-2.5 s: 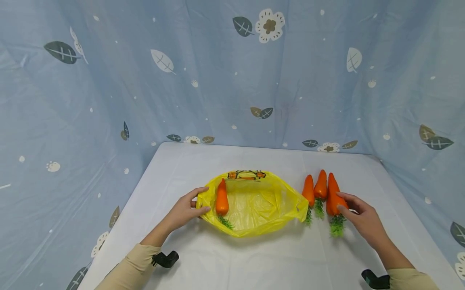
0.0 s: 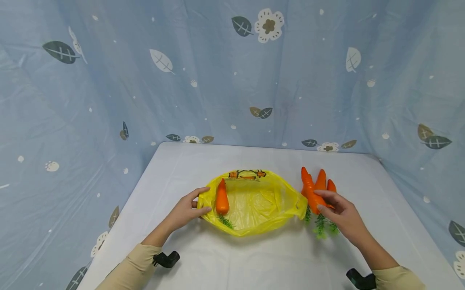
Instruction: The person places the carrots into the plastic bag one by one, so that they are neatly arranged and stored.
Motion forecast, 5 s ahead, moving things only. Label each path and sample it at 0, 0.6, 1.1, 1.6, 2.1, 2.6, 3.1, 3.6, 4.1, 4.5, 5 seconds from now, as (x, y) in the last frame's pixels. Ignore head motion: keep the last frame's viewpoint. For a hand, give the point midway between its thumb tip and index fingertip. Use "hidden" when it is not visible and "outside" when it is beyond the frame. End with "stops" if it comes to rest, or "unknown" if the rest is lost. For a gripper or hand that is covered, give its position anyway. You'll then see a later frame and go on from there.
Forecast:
orange toy carrot: (312, 195) (303, 193) (294, 193) (284, 194) (274, 196) (267, 198) (259, 199) (253, 201) (249, 199) (245, 197) (241, 195)
right hand: (316, 200) (307, 200) (298, 200) (288, 199) (279, 200) (270, 203) (261, 203) (253, 203) (248, 202) (245, 199) (241, 196)

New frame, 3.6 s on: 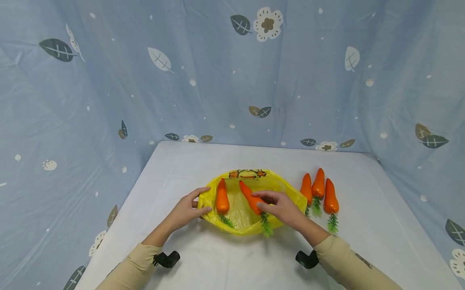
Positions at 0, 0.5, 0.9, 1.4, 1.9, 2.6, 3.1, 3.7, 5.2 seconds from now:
orange toy carrot: (252, 200) (248, 198) (244, 196) (241, 194) (238, 193) (234, 197) stops
right hand: (252, 202) (247, 201) (244, 198) (240, 195) (236, 194) (231, 200) (229, 203) (230, 203) (244, 199)

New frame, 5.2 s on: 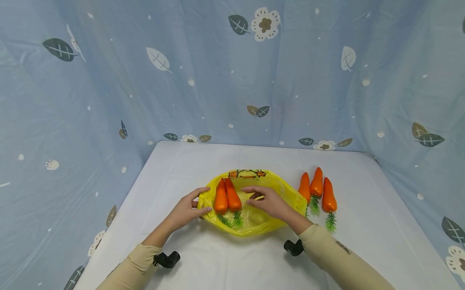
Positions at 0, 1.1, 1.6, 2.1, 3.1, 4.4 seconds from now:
right hand: (243, 198) (260, 197) (270, 193) (279, 191) (295, 189) (320, 194)

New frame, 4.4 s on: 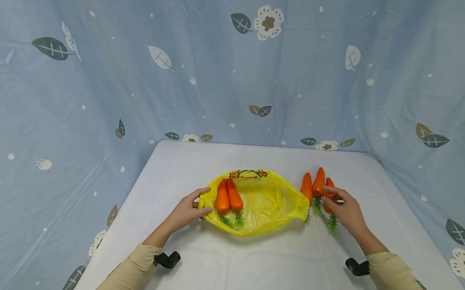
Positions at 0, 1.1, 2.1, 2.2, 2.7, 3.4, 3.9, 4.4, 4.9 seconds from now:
right hand: (322, 194) (328, 201) (336, 204) (336, 204) (337, 204) (337, 201) (335, 197) (331, 196) (328, 196)

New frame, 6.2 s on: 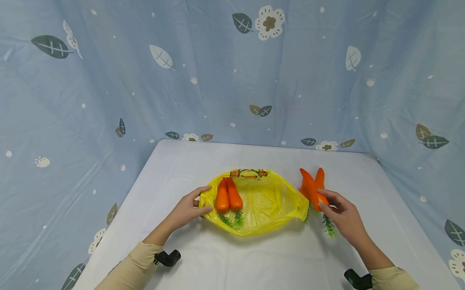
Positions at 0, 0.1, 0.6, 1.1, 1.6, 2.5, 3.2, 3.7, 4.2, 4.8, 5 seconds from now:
orange toy carrot: (315, 193) (314, 192) (308, 193) (302, 196) (294, 199) (283, 198) (275, 198) (268, 196) (261, 195) (255, 193) (253, 192)
right hand: (319, 199) (318, 199) (314, 201) (309, 202) (302, 205) (289, 203) (278, 200) (270, 199) (263, 197) (254, 194) (251, 193)

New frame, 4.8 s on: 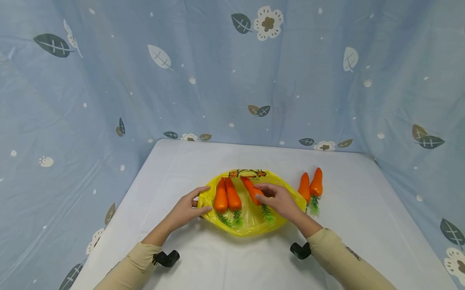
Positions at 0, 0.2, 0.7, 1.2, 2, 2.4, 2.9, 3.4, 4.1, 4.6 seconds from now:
orange toy carrot: (254, 193) (252, 192) (247, 192) (245, 195) stops
right hand: (253, 194) (250, 193) (246, 193) (243, 197) (242, 201) (242, 202) (245, 200) (250, 199) (259, 199) (267, 199)

